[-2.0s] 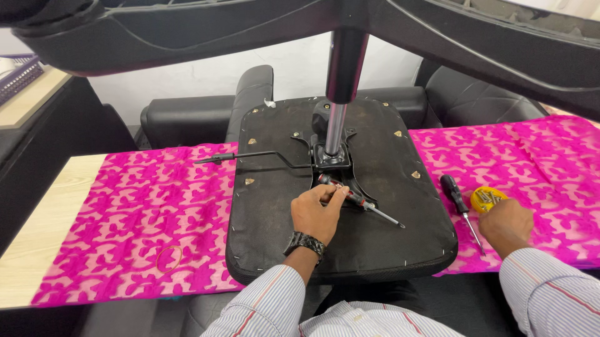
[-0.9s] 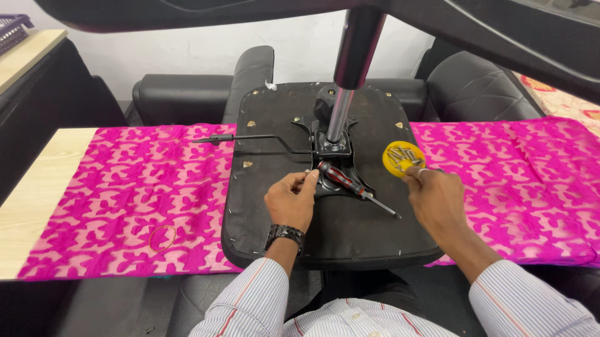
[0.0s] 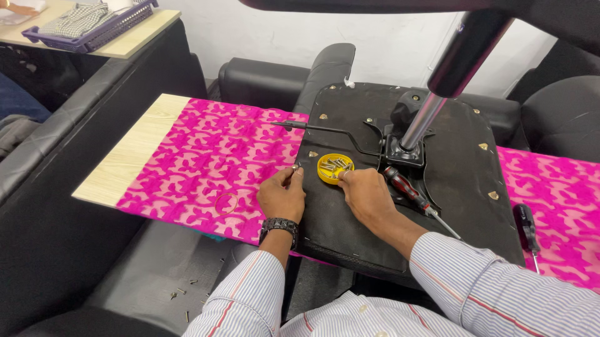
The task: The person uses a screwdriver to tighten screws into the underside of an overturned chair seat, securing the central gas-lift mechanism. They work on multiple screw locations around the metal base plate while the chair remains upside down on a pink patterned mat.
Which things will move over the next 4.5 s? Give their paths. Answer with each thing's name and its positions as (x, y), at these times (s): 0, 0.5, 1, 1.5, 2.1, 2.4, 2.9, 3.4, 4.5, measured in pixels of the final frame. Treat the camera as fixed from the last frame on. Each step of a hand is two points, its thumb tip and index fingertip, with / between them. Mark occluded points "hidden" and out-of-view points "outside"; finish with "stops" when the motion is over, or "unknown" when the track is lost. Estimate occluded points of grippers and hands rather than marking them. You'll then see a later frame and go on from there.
red and black screwdriver: (414, 196) (393, 183) (407, 187) (463, 190) (492, 175) (482, 171) (476, 175) (472, 176) (466, 170)
left hand: (299, 171)/(294, 170) (325, 177)/(318, 158) (325, 179)/(317, 164) (382, 220)/(372, 193) (447, 253)/(440, 219) (447, 251)/(441, 217) (447, 251)/(441, 215) (441, 240)/(432, 213) (442, 207)/(446, 199)
right hand: (339, 181)/(342, 179) (386, 180)/(388, 173) (401, 192)/(411, 183) (473, 173)/(493, 163) (488, 174)/(552, 136) (470, 172)/(523, 134) (489, 154)/(520, 134) (486, 155)/(506, 134) (466, 151)/(483, 130)

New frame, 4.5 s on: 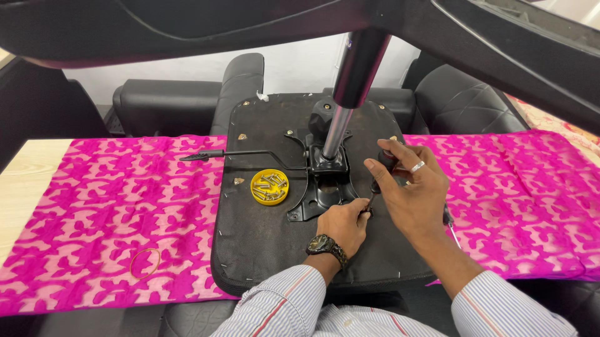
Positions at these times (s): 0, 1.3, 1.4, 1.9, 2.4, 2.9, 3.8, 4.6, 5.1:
red and black screwdriver: (382, 171) (385, 181) stops
left hand: (367, 214)/(369, 205) (367, 214)/(365, 208) (367, 214)/(365, 207) (367, 215)/(366, 208) (367, 216)/(366, 207) (366, 217)/(367, 207) (364, 217)/(366, 207) (366, 235)/(368, 217) (366, 236)/(367, 218)
right hand: (372, 164)/(383, 142) (380, 166)/(393, 143) (385, 165)/(397, 142) (389, 170)/(401, 143) (389, 169)/(402, 142) (394, 168)/(406, 142) (386, 172)/(401, 152) (397, 165)/(405, 140) (394, 166)/(407, 137)

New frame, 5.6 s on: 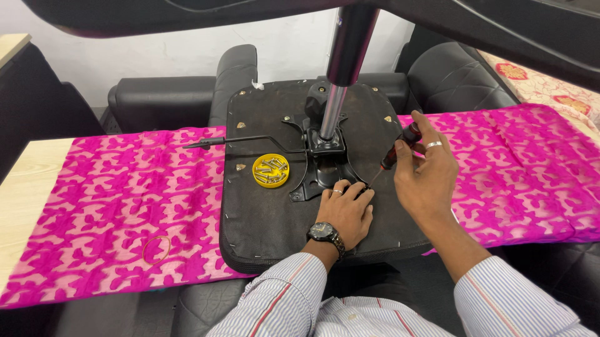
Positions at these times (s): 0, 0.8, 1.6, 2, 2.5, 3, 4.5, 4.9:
red and black screwdriver: (393, 154) (392, 156) (390, 154) (388, 153) (383, 149) (382, 142) (386, 149) (386, 149)
right hand: (400, 141)/(416, 113) (391, 139)/(409, 116) (387, 141)/(408, 115) (380, 145)/(402, 116) (380, 142)/(394, 110) (381, 134)/(391, 103) (380, 133)/(396, 110) (379, 131)/(396, 111)

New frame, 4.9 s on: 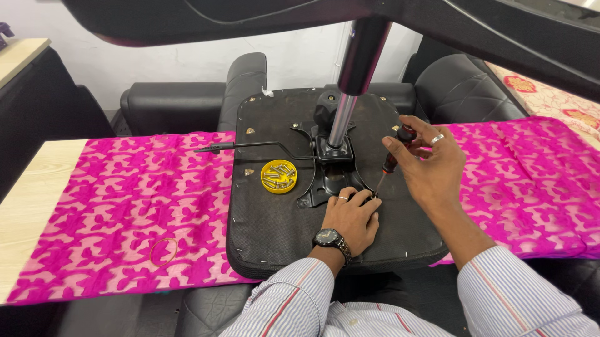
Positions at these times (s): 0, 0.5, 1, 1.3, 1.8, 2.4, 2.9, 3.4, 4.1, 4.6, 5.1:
right hand: (386, 141)/(403, 121) (389, 139)/(403, 119) (392, 140)/(401, 116) (400, 139)/(408, 115) (396, 143)/(414, 121) (409, 139)/(420, 116) (405, 140)/(414, 115) (396, 141)/(412, 119) (405, 140)/(424, 119) (396, 145)/(415, 123) (397, 140)/(410, 114)

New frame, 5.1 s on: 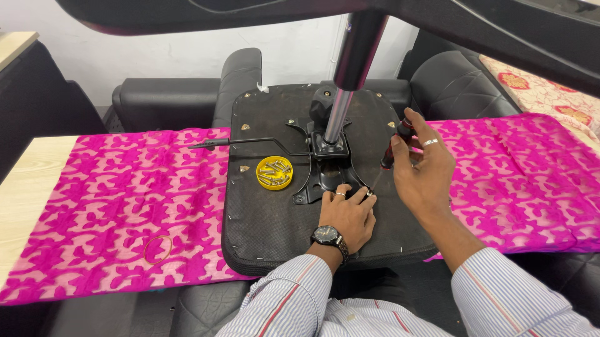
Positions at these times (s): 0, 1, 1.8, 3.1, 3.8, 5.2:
right hand: (394, 135)/(406, 109) (386, 141)/(398, 119) (393, 142)/(406, 117) (409, 144)/(422, 117) (400, 142)/(413, 113) (389, 139)/(401, 118)

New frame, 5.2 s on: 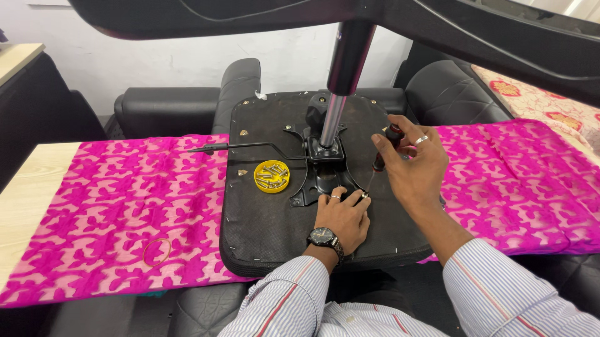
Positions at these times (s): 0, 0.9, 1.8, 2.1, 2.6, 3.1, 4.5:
red and black screwdriver: (382, 155) (391, 151) (391, 154) (395, 154) (401, 155) stops
small silver screw: (365, 195) (366, 195) (368, 194) (371, 193) (381, 192) (379, 191) (377, 189)
left hand: (365, 217)/(366, 201) (365, 216)/(367, 199) (365, 216)/(367, 199) (367, 215)/(368, 199) (368, 208)/(360, 197) (378, 203)/(367, 193) (375, 198)/(367, 192)
right hand: (380, 140)/(392, 121) (397, 135)/(408, 107) (393, 138)/(405, 118) (399, 139)/(410, 114) (403, 138)/(413, 116) (395, 138)/(404, 118) (401, 143)/(412, 121)

